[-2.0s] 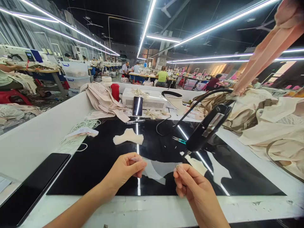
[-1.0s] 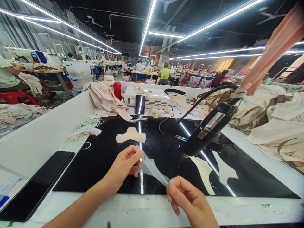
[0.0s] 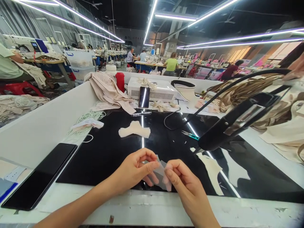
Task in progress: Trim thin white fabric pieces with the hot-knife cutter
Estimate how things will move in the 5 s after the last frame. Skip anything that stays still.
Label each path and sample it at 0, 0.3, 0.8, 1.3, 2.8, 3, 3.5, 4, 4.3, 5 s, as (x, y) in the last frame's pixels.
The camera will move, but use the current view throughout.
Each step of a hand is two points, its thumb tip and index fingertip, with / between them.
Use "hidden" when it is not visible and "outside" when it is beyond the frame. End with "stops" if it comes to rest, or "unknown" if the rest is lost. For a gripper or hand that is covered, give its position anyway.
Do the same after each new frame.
black hot-knife cutter: (237, 123) (237, 123) (237, 123) (237, 123) (237, 123) (237, 123) (237, 123) (230, 121) (210, 125) (199, 126)
thin translucent white fabric piece: (161, 173) (158, 165) (155, 162) (154, 164) (156, 161) (156, 161) (162, 173) (163, 174) stops
left hand: (163, 164)/(157, 163) (158, 162)/(153, 167) (149, 157)/(148, 159) (148, 159)/(145, 164) (158, 167)/(160, 166) (157, 167)/(160, 167) (159, 171)/(162, 170) (157, 173)/(162, 172) (157, 173)/(162, 175) (157, 173)/(163, 172)
right hand: (166, 165)/(165, 176) (164, 164)/(166, 163) (162, 169)/(158, 167) (162, 169)/(159, 168) (161, 170)/(158, 173) (161, 170)/(159, 174) (210, 158)/(221, 153) (210, 126)/(217, 112) (192, 132)/(196, 121) (182, 134)/(188, 124)

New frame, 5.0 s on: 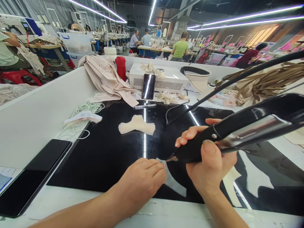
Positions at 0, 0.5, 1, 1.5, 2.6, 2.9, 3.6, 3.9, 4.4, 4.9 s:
black hot-knife cutter: (237, 132) (231, 127) (225, 124) (259, 126) hidden hidden hidden hidden hidden (191, 137)
thin translucent white fabric piece: (169, 177) (168, 177) (169, 177) (169, 177) (168, 176) (163, 170) (161, 166) (162, 166) (157, 169) (151, 170)
left hand: (161, 174)/(168, 174) (165, 177)/(168, 173) (165, 177)/(167, 173) (169, 183)/(168, 176) (166, 182)/(166, 176) (176, 191)/(178, 188) (176, 193)/(178, 191) (175, 194)/(177, 190) (136, 171)/(140, 162) (133, 163)/(140, 158)
right hand: (202, 138)/(207, 123) (196, 136)/(201, 120) (191, 134)/(196, 119) (202, 141)/(214, 125) (267, 187)/(270, 157) (267, 187)/(271, 158) (278, 204)/(276, 166) (258, 196)/(262, 166) (213, 169)/(218, 140) (162, 142)/(175, 125)

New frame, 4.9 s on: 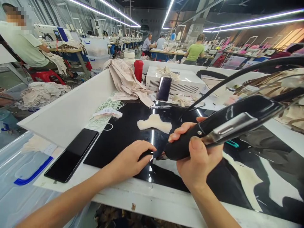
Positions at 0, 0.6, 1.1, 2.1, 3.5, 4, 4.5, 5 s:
black hot-knife cutter: (222, 127) (219, 132) (252, 143) (247, 128) (252, 147) (285, 142) (303, 141) (272, 135)
thin translucent white fabric piece: (167, 165) (164, 166) (170, 166) (176, 166) (171, 166) (171, 159) (171, 159) (172, 162)
left hand: (150, 156)/(156, 152) (149, 153)/(157, 154) (149, 160)/(157, 166) (167, 184)/(173, 158) (168, 191)/(174, 163) (153, 154)/(155, 159) (162, 149)/(165, 153) (178, 186)/(180, 159)
right hand: (190, 134)/(200, 121) (185, 140)/(196, 125) (217, 153)/(223, 132) (214, 135)/(222, 121) (218, 158)/(218, 135) (242, 144)/(252, 129) (249, 143)/(259, 129) (226, 138)/(240, 126)

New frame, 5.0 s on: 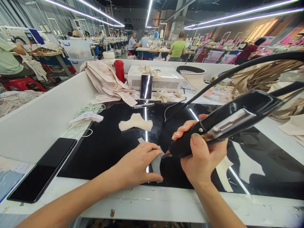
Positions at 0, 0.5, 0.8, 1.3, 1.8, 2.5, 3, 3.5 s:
black hot-knife cutter: (223, 124) (225, 130) (226, 135) (237, 143) (246, 134) (234, 133) (227, 138) (231, 146)
thin translucent white fabric piece: (156, 160) (156, 161) (156, 162) (158, 159) (164, 159) (162, 161) (161, 161) (160, 164)
left hand: (162, 182)/(163, 155) (162, 184)/(163, 155) (161, 186)/(164, 155) (160, 179)/(163, 156) (156, 167)/(161, 168) (156, 168)/(161, 169) (155, 182)/(163, 171) (155, 186)/(159, 175)
right hand: (190, 132)/(202, 118) (191, 138)/(200, 123) (195, 143)/(203, 126) (202, 152)/(210, 132) (209, 139)/(222, 123) (198, 138)/(211, 124) (189, 147)/(200, 130) (194, 154)/(203, 134)

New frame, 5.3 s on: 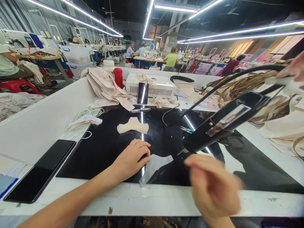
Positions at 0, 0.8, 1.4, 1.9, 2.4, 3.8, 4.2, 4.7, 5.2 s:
thin translucent white fabric piece: (155, 164) (136, 126) (135, 124) stops
thin translucent white fabric piece: (231, 162) (231, 162) (231, 162) (231, 162) hidden (219, 190) (174, 178) (156, 170) (157, 163)
left hand: (149, 158)/(148, 160) (133, 123)/(131, 121) (129, 122)/(130, 124) (162, 158)/(160, 162) (189, 176)/(192, 176) (199, 171)/(195, 174) (173, 166)/(168, 167) (154, 158)/(149, 159) (147, 143)/(145, 142)

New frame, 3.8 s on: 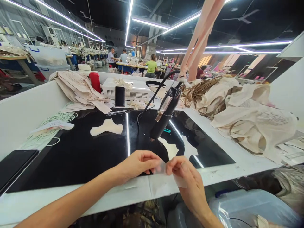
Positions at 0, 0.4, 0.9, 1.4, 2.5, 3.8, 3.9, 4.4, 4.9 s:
thin translucent white fabric piece: (170, 171) (140, 169) (125, 166) (125, 159) stops
thin translucent white fabric piece: (190, 149) (190, 149) (190, 149) (190, 149) (190, 149) (175, 164) (157, 170) (136, 161) (138, 161)
left hand: (161, 160)/(161, 164) (140, 159)/(139, 161) (126, 156)/(123, 158) (121, 143)/(121, 143) (121, 145)/(120, 144) (122, 144)/(124, 143) (125, 148)/(128, 147) (133, 166)/(130, 170) (132, 164)/(129, 167)
right hand: (180, 162)/(170, 169) (155, 168)/(151, 167) (144, 169)/(142, 175) (168, 160)/(165, 161) (191, 154)/(190, 157) (189, 161)/(181, 168) (171, 165)/(164, 174) (144, 156)/(138, 166) (147, 155)/(146, 163)

